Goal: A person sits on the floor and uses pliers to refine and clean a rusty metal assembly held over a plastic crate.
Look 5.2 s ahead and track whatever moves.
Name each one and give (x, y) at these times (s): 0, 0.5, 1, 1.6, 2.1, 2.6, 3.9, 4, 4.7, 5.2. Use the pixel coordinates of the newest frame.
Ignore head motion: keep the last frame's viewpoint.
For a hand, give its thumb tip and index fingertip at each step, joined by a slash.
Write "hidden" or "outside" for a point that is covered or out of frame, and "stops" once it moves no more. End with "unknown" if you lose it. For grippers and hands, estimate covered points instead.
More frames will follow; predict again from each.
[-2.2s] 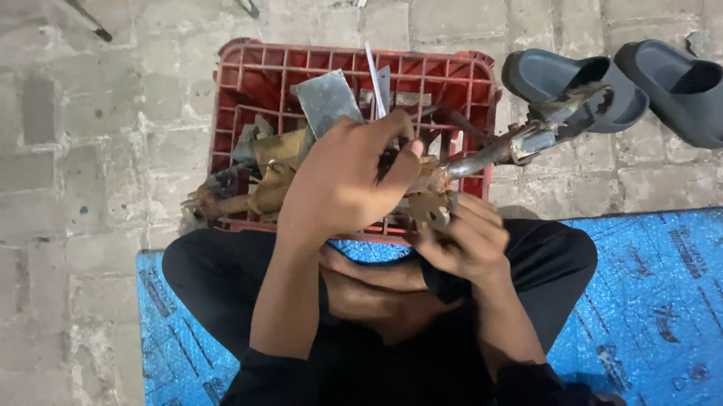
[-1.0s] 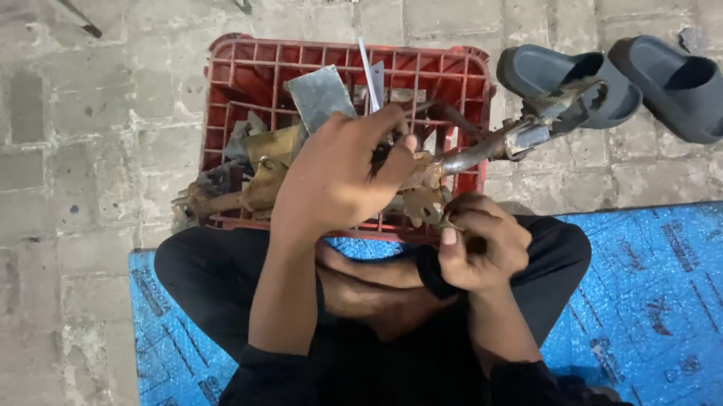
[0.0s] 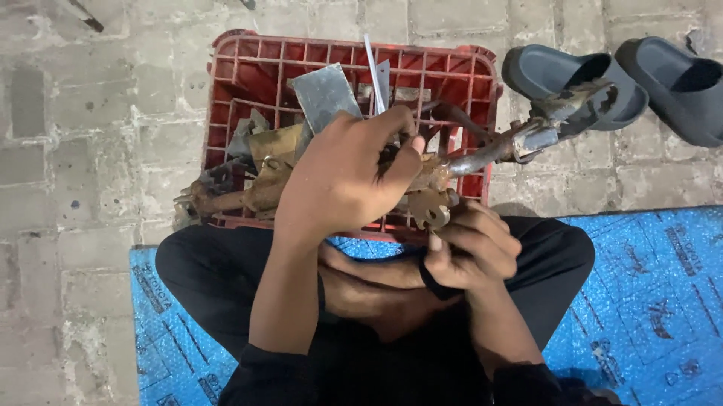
small folded piece of sandpaper: (441, 229) (448, 221) (448, 208) (450, 201) (449, 212) (429, 264) (415, 265) (410, 265) (415, 264) (426, 262)
left hand: (409, 146)/(409, 151) (411, 149)/(409, 150) (411, 145)/(411, 147) (405, 150)/(403, 136) (415, 266)/(411, 241) (414, 271)/(411, 249) (406, 268)/(412, 262) (412, 272)/(412, 262) (412, 266)/(409, 260) (421, 266)/(419, 256)
right hand: (435, 233)/(444, 230) (446, 221)/(457, 220) (443, 220)/(452, 211) (448, 207)/(468, 203) (456, 217)/(461, 218) (434, 275)/(438, 256) (424, 265)/(423, 261) (424, 266)/(424, 264) (423, 271)/(424, 270) (429, 264)/(431, 274)

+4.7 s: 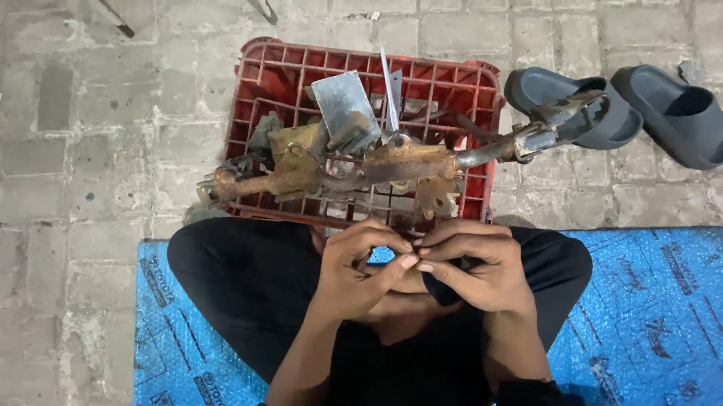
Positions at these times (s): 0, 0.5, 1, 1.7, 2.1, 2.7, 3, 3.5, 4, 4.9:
rusty metal bar assembly with brackets: (402, 165) (402, 165) (402, 165) (402, 165) (402, 165) (402, 165) (402, 165) (402, 165) (393, 177) (388, 172)
small folded piece of sandpaper: (415, 255) (425, 253) (439, 227) (435, 214) (426, 213) (432, 216) (440, 217) (426, 224) (446, 216) (446, 214)
left hand: (413, 255)/(410, 250) (420, 256)/(418, 248) (425, 227)/(425, 224) (420, 208)/(418, 208) (413, 215)/(407, 212) (425, 214)/(425, 211) (437, 216)/(434, 211) (427, 229)/(426, 210) (435, 151)/(419, 116) (416, 138)/(408, 147)
right hand: (422, 262)/(423, 261) (428, 255)/(430, 265) (457, 223)/(461, 217) (458, 212)/(455, 202) (431, 233)/(439, 209) (441, 237)/(438, 207) (453, 235)/(447, 206) (436, 241)/(442, 206) (429, 220)/(461, 202) (430, 216)/(456, 201)

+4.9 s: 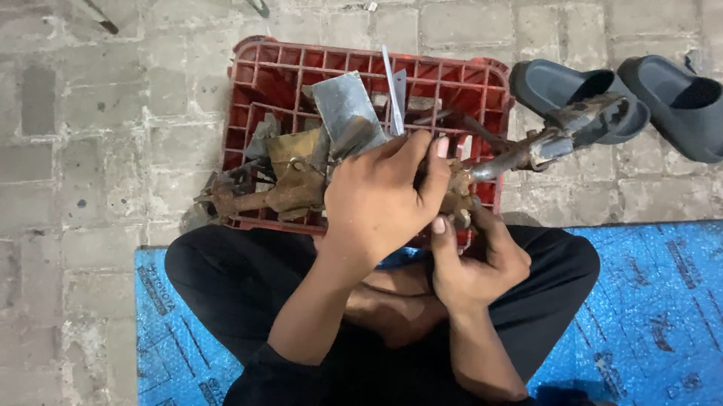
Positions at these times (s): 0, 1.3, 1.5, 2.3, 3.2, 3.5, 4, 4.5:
rusty metal bar assembly with brackets: (403, 185) (403, 185) (404, 186) (413, 188) (403, 187) (399, 189) (396, 194) (412, 198)
small folded piece of sandpaper: (459, 220) (462, 219) (458, 218) (465, 219) (462, 212) (458, 211) (468, 223) (466, 241)
left hand: (432, 146)/(422, 153) (433, 150)/(425, 154) (434, 146)/(421, 163) (445, 146)/(432, 160) (439, 145)/(422, 153) (445, 148)/(426, 150) (455, 156)/(429, 160) (445, 260)/(440, 240)
right hand: (442, 222)/(469, 205) (445, 223)/(477, 204) (444, 225)/(472, 207) (451, 222)/(480, 201) (504, 243)/(499, 178) (436, 239)/(459, 211) (451, 228)/(460, 225) (476, 245)/(483, 228)

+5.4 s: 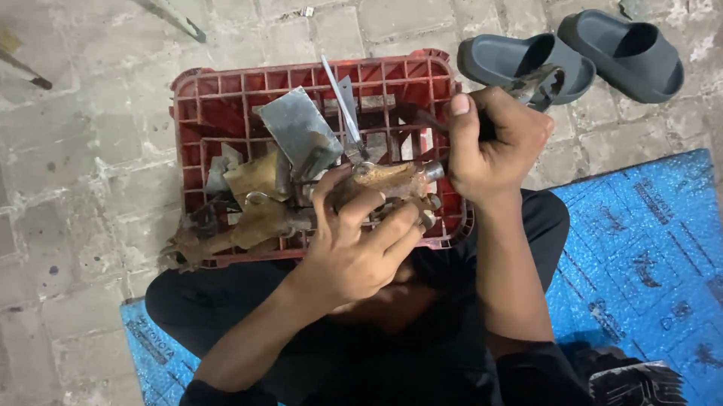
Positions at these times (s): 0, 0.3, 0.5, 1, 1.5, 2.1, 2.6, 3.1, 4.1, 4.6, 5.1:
small folded piece of sandpaper: (423, 218) (419, 216) (420, 218) (419, 219) (422, 224) (418, 224) (418, 215) (418, 219) (416, 226) (364, 259) (361, 277)
left hand: (414, 225)/(413, 214) (413, 232)/(412, 218) (414, 234)/(411, 215) (410, 229)/(413, 218) (424, 231)/(406, 221) (422, 229)/(405, 220) (418, 222)/(411, 231) (407, 226)/(412, 203) (417, 231)/(410, 241) (361, 264)/(354, 263) (369, 284)/(352, 271)
right hand: (462, 99)/(464, 129) (461, 100)/(461, 128) (460, 102)/(458, 127) (462, 104)/(461, 124) (461, 106)/(459, 124) (470, 98)/(457, 129) (469, 103)/(458, 132) (465, 107)/(460, 127) (471, 108)/(456, 134) (478, 115)/(465, 130) (473, 115)/(465, 131)

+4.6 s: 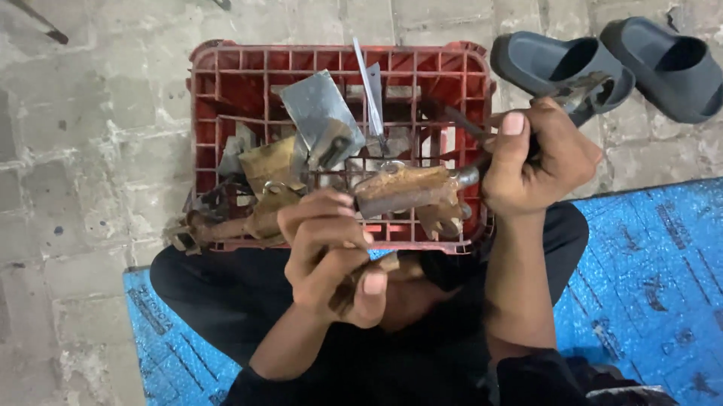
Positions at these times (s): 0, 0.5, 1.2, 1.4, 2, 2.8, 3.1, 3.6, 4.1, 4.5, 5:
small folded piece of sandpaper: (381, 265) (372, 279) (417, 238) (429, 230) (422, 228) (428, 228) (429, 235) (452, 235) (408, 231) (406, 231) (410, 222)
left hand: (378, 271)/(368, 267) (380, 286)/(363, 271) (422, 252)/(416, 253) (436, 240)/(429, 240) (425, 248)/(428, 241) (433, 244)/(433, 244) (436, 249)/(437, 252) (455, 249)/(454, 251) (412, 249)/(416, 243) (416, 238)/(393, 230) (414, 229)/(415, 216)
right hand: (518, 120)/(499, 133) (512, 120)/(499, 136) (515, 117)/(492, 135) (514, 116)/(494, 136) (504, 115)/(500, 135) (505, 119)/(498, 132) (507, 116)/(499, 132) (506, 116)/(498, 130) (498, 120)/(492, 136) stops

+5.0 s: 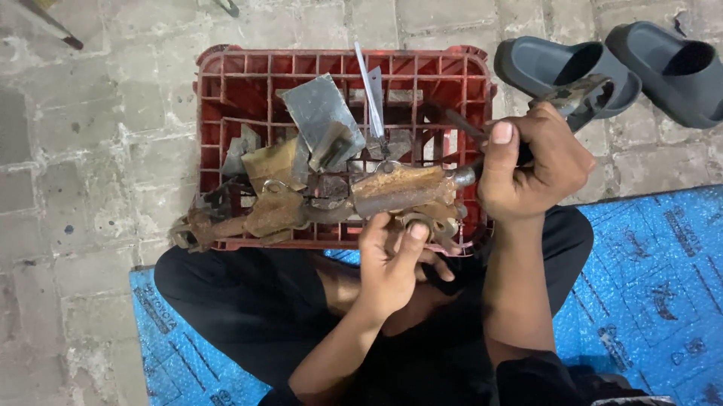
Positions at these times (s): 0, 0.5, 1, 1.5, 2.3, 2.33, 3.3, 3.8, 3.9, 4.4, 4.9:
small folded piece of sandpaper: (416, 221) (422, 218) (417, 213) (417, 216) (420, 223) (421, 221) (434, 221) (422, 231) (424, 231) (427, 227) (434, 222)
left hand: (420, 228)/(421, 214) (415, 211)/(442, 223) (419, 214)/(442, 217) (420, 215)/(445, 221) (428, 229)/(439, 223) (430, 226)/(440, 226) (439, 225)/(447, 223) (429, 233)/(442, 234) (430, 233)/(441, 230) (431, 230)/(434, 248) (441, 223)/(434, 259)

